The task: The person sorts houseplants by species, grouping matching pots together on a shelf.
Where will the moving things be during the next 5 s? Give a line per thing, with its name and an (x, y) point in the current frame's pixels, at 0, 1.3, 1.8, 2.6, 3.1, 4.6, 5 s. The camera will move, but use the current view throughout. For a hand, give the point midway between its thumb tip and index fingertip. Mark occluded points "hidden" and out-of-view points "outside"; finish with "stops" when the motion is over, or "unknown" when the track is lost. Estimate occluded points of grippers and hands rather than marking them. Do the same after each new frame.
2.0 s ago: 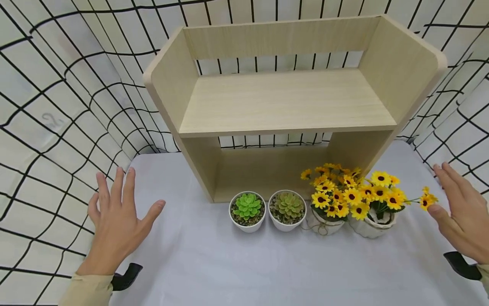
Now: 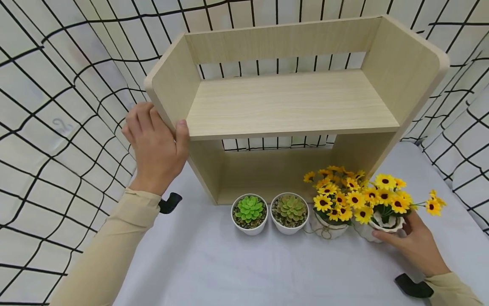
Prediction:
yellow sunflowers in white ribbed pot: (380, 213) (382, 213) (382, 213) (383, 213) (383, 213) (412, 198) (412, 191)
right hand: (375, 214) (377, 217) (376, 217) (380, 218) (379, 217) (398, 211) (405, 197)

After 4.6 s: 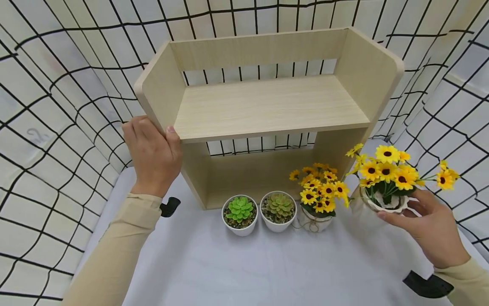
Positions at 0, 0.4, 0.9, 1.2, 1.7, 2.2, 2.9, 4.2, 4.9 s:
yellow sunflowers in white ribbed pot: (384, 187) (384, 179) (377, 151) (370, 123) (347, 79) (311, 61) (298, 58) stops
right hand: (374, 200) (379, 185) (374, 159) (369, 136) (345, 95) (306, 71) (292, 65) (312, 79) (345, 168)

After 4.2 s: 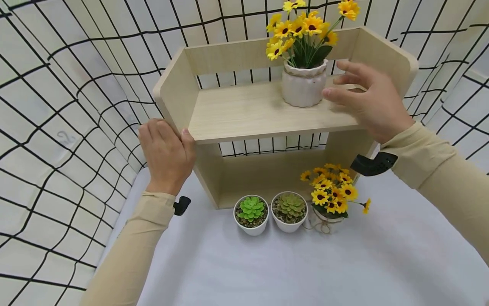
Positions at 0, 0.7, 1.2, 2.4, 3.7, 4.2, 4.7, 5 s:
right hand: (322, 80) (357, 168) (348, 217) (330, 211) (325, 209) (326, 210) (328, 211) (330, 207)

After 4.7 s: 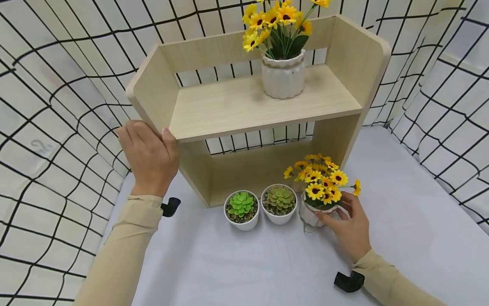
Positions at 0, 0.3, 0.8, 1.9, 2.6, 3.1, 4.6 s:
yellow sunflowers in white pot with twine bow: (319, 194) (320, 190) (323, 167) (276, 65) (220, 59) (212, 63) (216, 62)
right hand: (316, 202) (317, 198) (327, 176) (288, 77) (225, 64) (212, 67) (237, 97)

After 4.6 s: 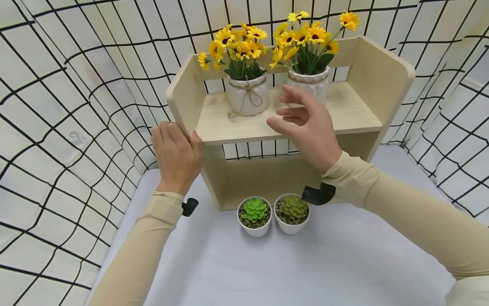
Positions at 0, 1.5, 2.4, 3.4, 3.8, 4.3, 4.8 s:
olive green succulent in white pot: (292, 213) (292, 213) (292, 210) (300, 203) (304, 186) (305, 171) (302, 167)
right hand: (266, 106) (290, 205) (287, 210) (294, 204) (298, 187) (298, 172) (296, 167)

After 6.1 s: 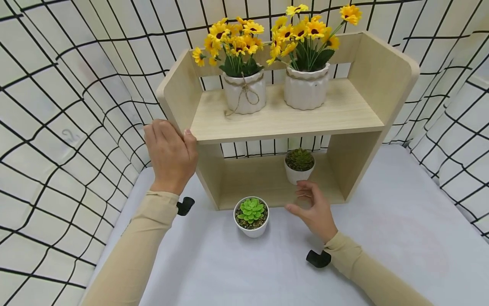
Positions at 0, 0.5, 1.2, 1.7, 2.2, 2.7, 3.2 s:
bright green succulent in white pot: (251, 216) (251, 216) (251, 215) (251, 215) (253, 209) (256, 183) (257, 171)
right hand: (281, 194) (254, 215) (246, 215) (245, 215) (247, 209) (250, 184) (251, 172)

